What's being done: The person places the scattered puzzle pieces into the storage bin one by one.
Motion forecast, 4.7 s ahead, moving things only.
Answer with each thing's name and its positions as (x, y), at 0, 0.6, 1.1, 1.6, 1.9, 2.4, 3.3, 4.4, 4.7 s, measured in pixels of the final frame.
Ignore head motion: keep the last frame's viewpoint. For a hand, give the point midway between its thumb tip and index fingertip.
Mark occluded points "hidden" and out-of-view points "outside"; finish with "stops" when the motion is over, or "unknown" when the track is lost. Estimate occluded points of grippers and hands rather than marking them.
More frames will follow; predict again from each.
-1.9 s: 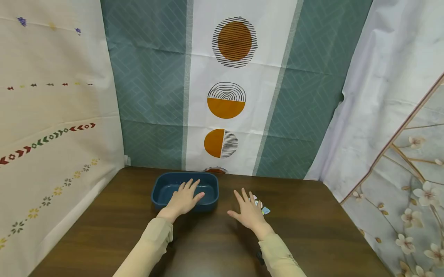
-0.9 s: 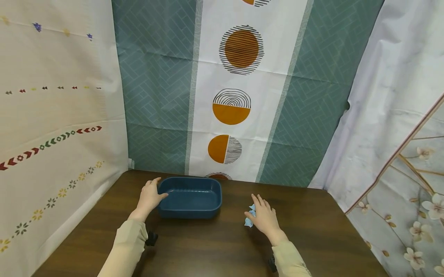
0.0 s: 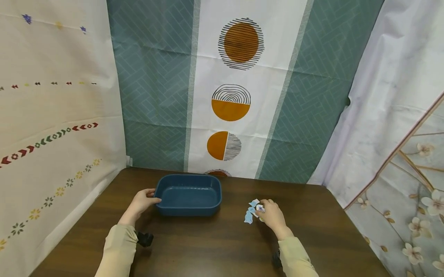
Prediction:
dark blue storage bin: (188, 195) (189, 195) (188, 195) (188, 196) (189, 196) (189, 195) (196, 198) (201, 201) (201, 202)
light blue puzzle piece: (248, 218) (248, 218) (248, 217) (248, 217) (249, 215) (248, 213) (233, 189) (189, 193) (184, 195)
left hand: (155, 195) (156, 197) (155, 198) (156, 198) (156, 198) (156, 198) (162, 200) (169, 203) (169, 203)
right hand: (256, 207) (248, 218) (247, 220) (247, 221) (249, 219) (248, 216) (232, 192) (187, 195) (182, 197)

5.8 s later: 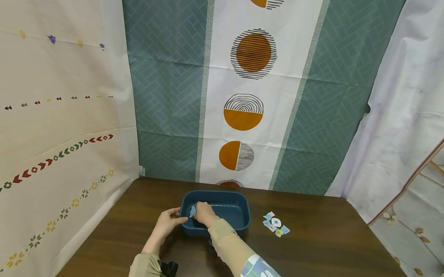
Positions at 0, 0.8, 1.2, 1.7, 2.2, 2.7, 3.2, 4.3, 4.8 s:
right hand: (192, 214) (196, 207) (206, 200) (229, 190) (257, 192) (266, 204) (267, 211) stops

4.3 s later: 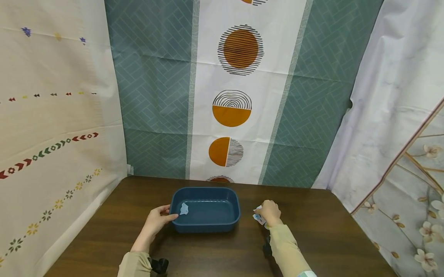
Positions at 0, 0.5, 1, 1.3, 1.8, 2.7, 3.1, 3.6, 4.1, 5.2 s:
blue and white puzzle piece: (258, 209) (258, 205) (252, 196) (244, 190) (227, 188) (198, 200) (194, 206) stops
right hand: (258, 211) (256, 208) (250, 198) (242, 192) (224, 189) (196, 203) (191, 208) (190, 209) (190, 208) (207, 194)

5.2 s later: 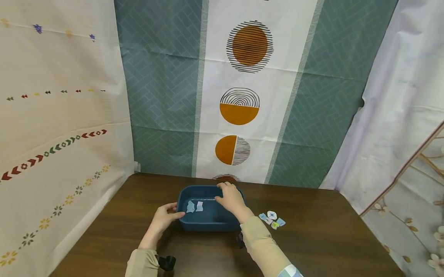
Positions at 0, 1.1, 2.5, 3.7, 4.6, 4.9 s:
blue and pink puzzle piece: (265, 219) (265, 219) (263, 217) (261, 213) (250, 196) (239, 192)
right hand: (214, 193) (261, 200) (261, 218) (260, 215) (248, 199) (237, 194)

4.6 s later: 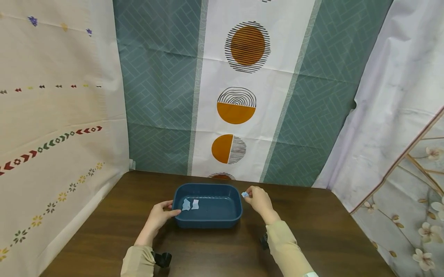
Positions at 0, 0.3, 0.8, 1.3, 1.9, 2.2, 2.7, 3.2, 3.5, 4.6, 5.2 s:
blue and pink puzzle piece: (246, 195) (235, 190) (218, 193) (207, 196) (205, 201) (204, 202) stops
right hand: (244, 197) (233, 192) (216, 194) (205, 198) (205, 203) (204, 205) (202, 206) (202, 203) (205, 199) (235, 189) (254, 198)

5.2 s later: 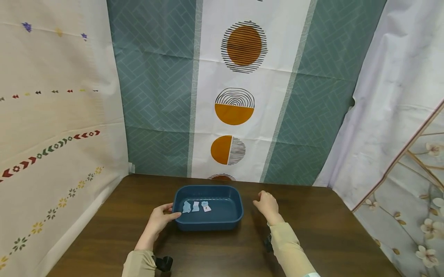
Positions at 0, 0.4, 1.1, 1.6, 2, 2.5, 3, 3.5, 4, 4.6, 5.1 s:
white puzzle piece with blue mark: hidden hidden hidden hidden (263, 211) (263, 210) (260, 202) (250, 193) (228, 190) (218, 197) (215, 202)
right hand: (255, 199) (258, 206) (259, 211) (260, 211) (262, 212) (261, 209) (258, 200) (246, 191) (225, 189) (215, 198) (213, 203)

